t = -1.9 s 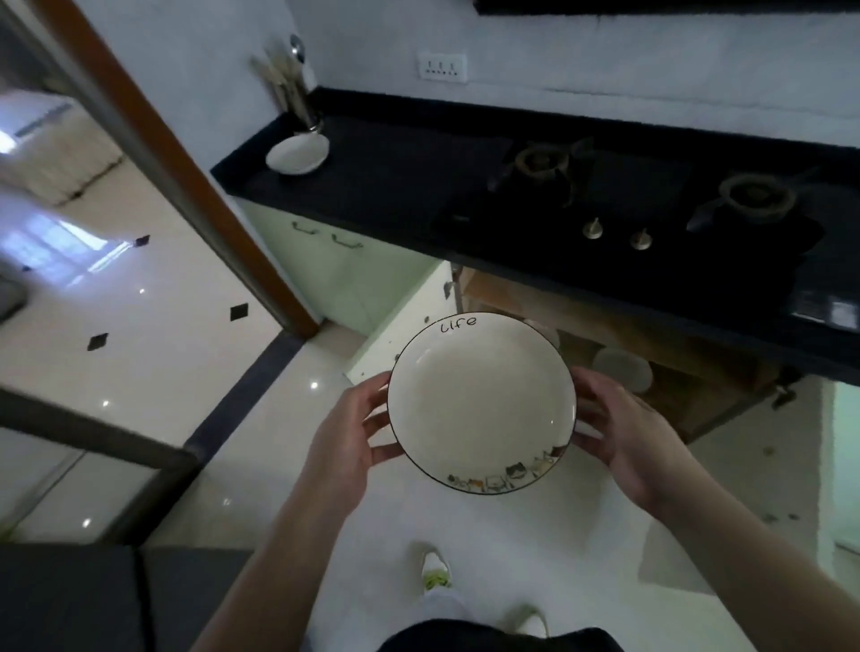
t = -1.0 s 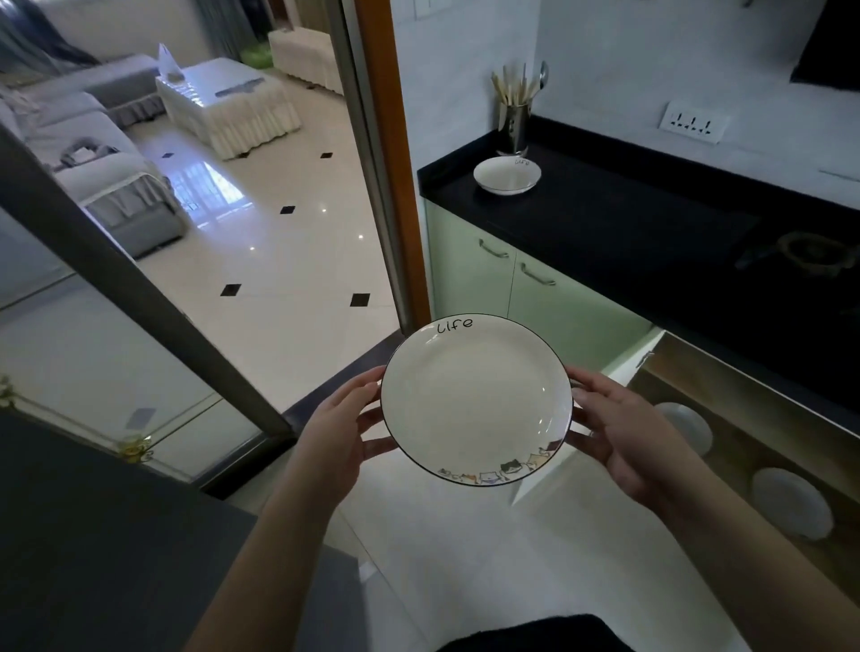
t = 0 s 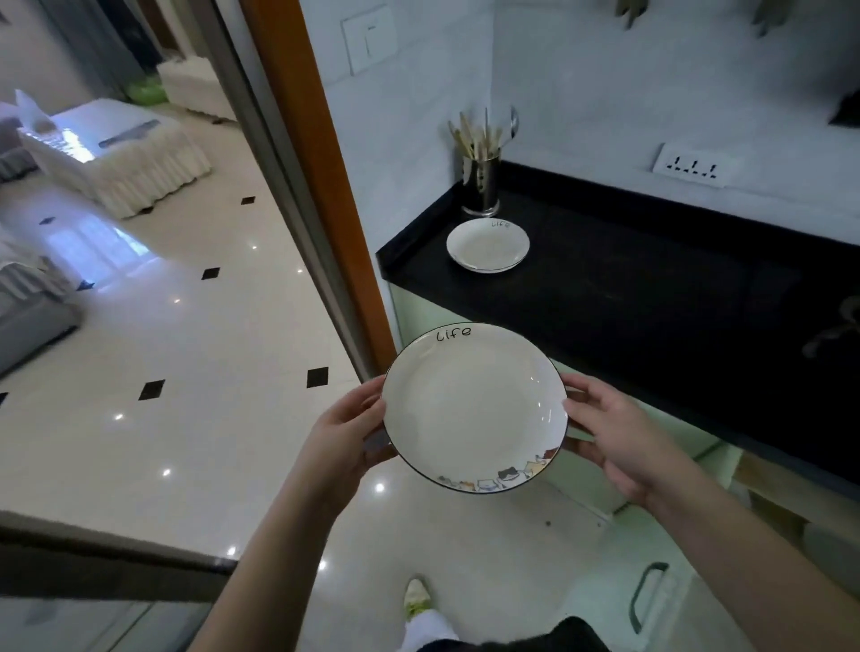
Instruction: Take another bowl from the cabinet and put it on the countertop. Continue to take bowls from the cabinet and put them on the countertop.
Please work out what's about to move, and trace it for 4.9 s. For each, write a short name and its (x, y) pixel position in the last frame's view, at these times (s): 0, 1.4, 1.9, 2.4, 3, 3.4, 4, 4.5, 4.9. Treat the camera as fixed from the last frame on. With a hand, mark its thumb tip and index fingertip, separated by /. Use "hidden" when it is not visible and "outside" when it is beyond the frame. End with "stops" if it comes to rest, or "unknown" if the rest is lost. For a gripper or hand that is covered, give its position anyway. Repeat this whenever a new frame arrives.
white shallow bowl with 'Life' print: (474, 407) (599, 295) (604, 298) (607, 299) (608, 301) (608, 279) stops
left hand: (390, 398)/(399, 379) (558, 263)/(562, 259) (567, 265)/(572, 259) (569, 265)/(578, 257) (563, 254)/(565, 252) (565, 251)/(566, 241) (559, 244)/(562, 229) (515, 211)/(541, 195) (597, 233)/(657, 220)
right hand: (562, 403)/(548, 379) (651, 298)/(653, 292) (651, 303)/(656, 299) (653, 307)/(659, 304) (649, 302)/(665, 308) (639, 260)/(647, 259) (616, 239)/(626, 239) (573, 251)/(604, 250) (654, 303)/(723, 315)

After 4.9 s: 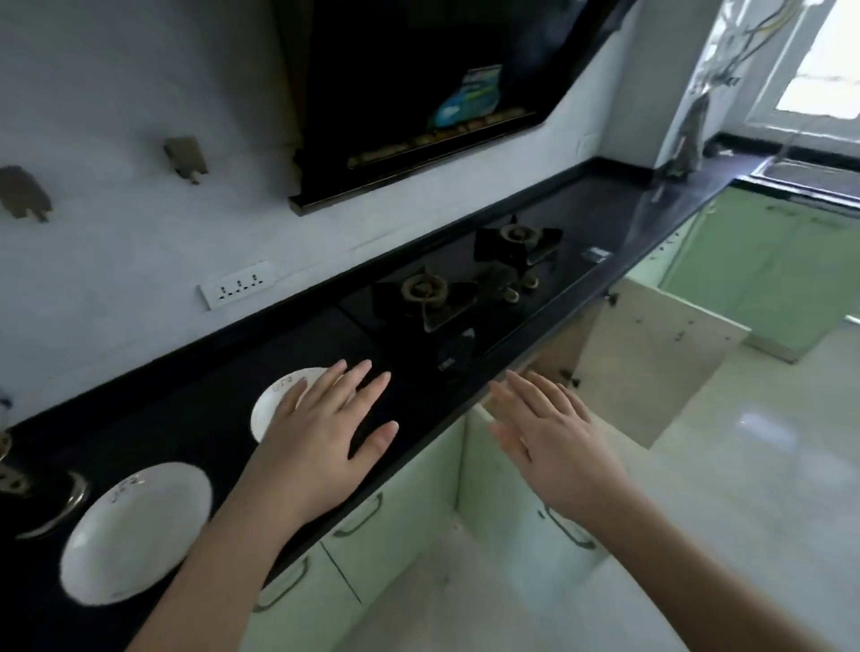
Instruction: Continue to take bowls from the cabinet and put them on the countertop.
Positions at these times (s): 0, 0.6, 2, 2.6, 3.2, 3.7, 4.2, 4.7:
left hand: (391, 419)/(386, 361) (795, 468)/(761, 408) outside/(854, 362) (734, 378)/(684, 362) (661, 367)/(622, 354) (620, 352)/(588, 352) (593, 387)/(568, 388) (549, 417)/(526, 418)
right hand: (498, 418)/(490, 374) outside outside (783, 345)/(749, 326) (686, 329)/(656, 315) (626, 319)/(597, 311) (589, 357)/(566, 352) (548, 395)/(529, 390)

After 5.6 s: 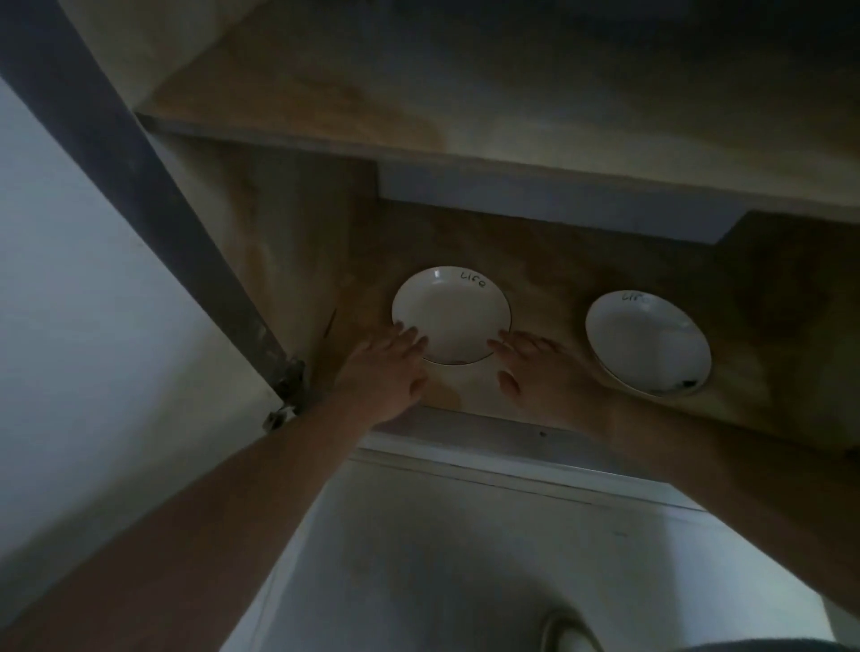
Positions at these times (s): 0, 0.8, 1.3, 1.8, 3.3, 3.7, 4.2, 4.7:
white shallow bowl with 'Life' print: (451, 315) (454, 315) (455, 334) (457, 350) hidden hidden hidden hidden
left hand: (427, 374)/(426, 332) (375, 311)/(387, 312) (364, 316)/(397, 337) (373, 333)/(399, 346) unknown
right hand: (498, 372)/(490, 336) (522, 313)/(506, 308) (519, 318)/(502, 321) (527, 322)/(504, 331) unknown

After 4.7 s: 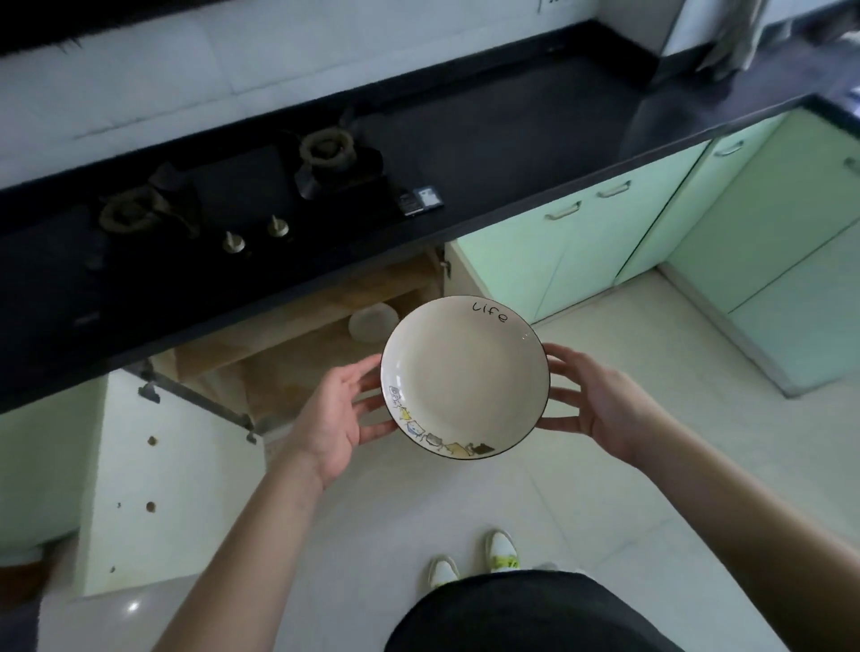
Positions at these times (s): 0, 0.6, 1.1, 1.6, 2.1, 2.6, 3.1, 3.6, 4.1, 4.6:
white shallow bowl with 'Life' print: (465, 378) (651, 321) (771, 247) (652, 153) (588, 121) (522, 120) (488, 123) (484, 127) stops
left hand: (355, 367)/(389, 356) (550, 283)/(575, 284) (675, 211)/(695, 213) (562, 142)/(583, 143) (522, 116)/(535, 117) (474, 119)/(475, 129) (439, 127)/(444, 136) stops
right hand: (555, 353)/(530, 350) (759, 319)/(730, 312) outside/(843, 236) (724, 131)/(708, 131) (634, 102)/(622, 105) (554, 96)/(546, 102) (522, 97)/(513, 105) (522, 100)/(512, 108) (524, 102)/(511, 118) (523, 107)/(510, 115)

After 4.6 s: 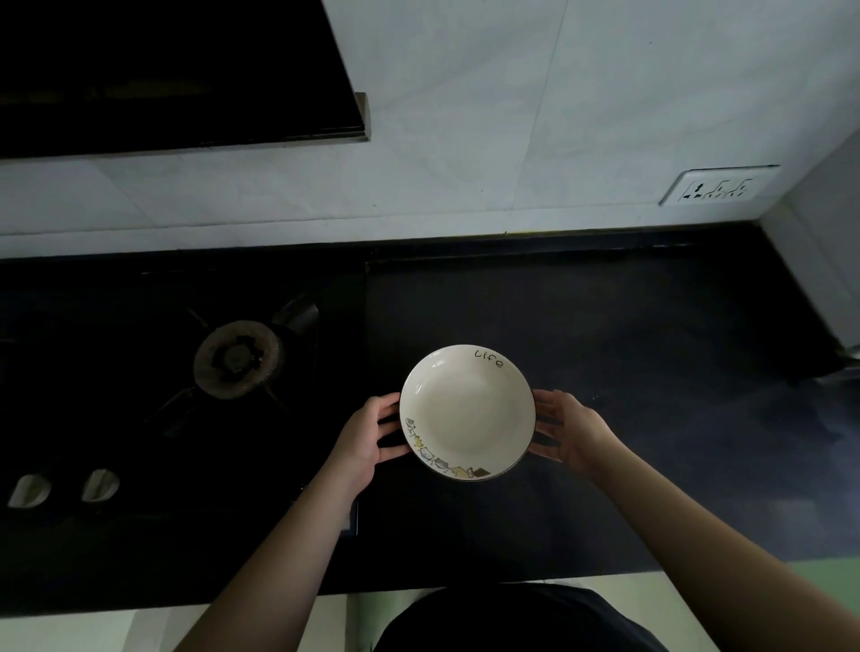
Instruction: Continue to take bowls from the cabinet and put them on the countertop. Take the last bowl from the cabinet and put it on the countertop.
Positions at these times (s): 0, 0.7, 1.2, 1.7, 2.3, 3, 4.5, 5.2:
left hand: (392, 396)/(401, 392) (396, 441)/(401, 420) (559, 638)/(531, 572) outside unknown
right hand: (551, 396)/(527, 398) (599, 419)/(582, 410) (744, 589)/(708, 513) outside outside outside outside outside

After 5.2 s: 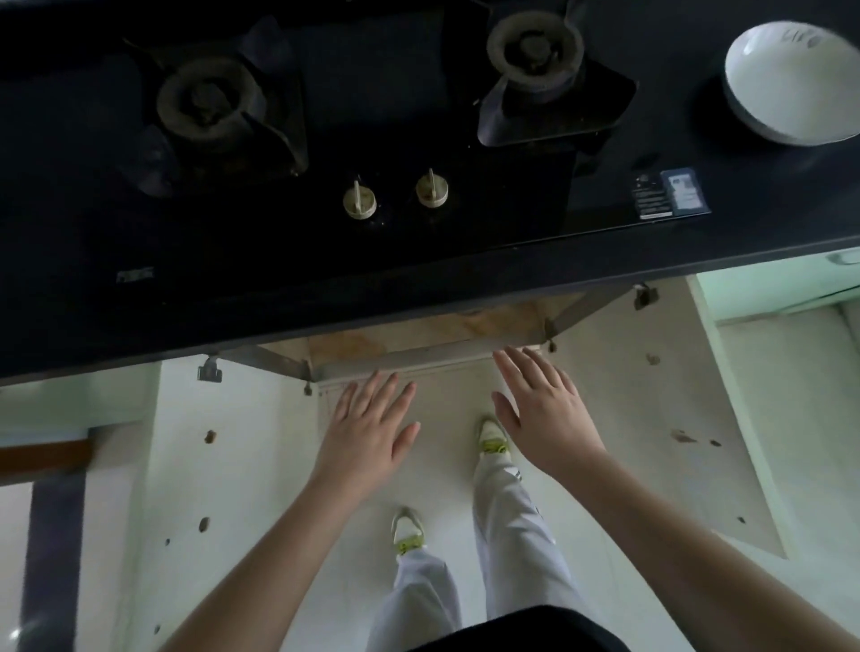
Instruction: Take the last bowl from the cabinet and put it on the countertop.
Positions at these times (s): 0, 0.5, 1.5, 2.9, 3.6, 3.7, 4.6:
white shallow bowl with 'Life' print: (470, 289) (470, 289) (470, 289) (467, 310) (468, 311) (467, 315) (459, 323)
left hand: (414, 425)/(405, 394) (434, 371)/(427, 348) (452, 328)/(452, 309) (454, 332)/(453, 328) (417, 303)/(437, 308) (416, 302)/(437, 309) (426, 314)/(432, 314)
right hand: (496, 394)/(499, 351) (477, 355)/(481, 324) (478, 330)/(478, 311) (480, 336)/(481, 333) (508, 301)/(494, 306) (510, 301)/(497, 309) (493, 315)/(485, 316)

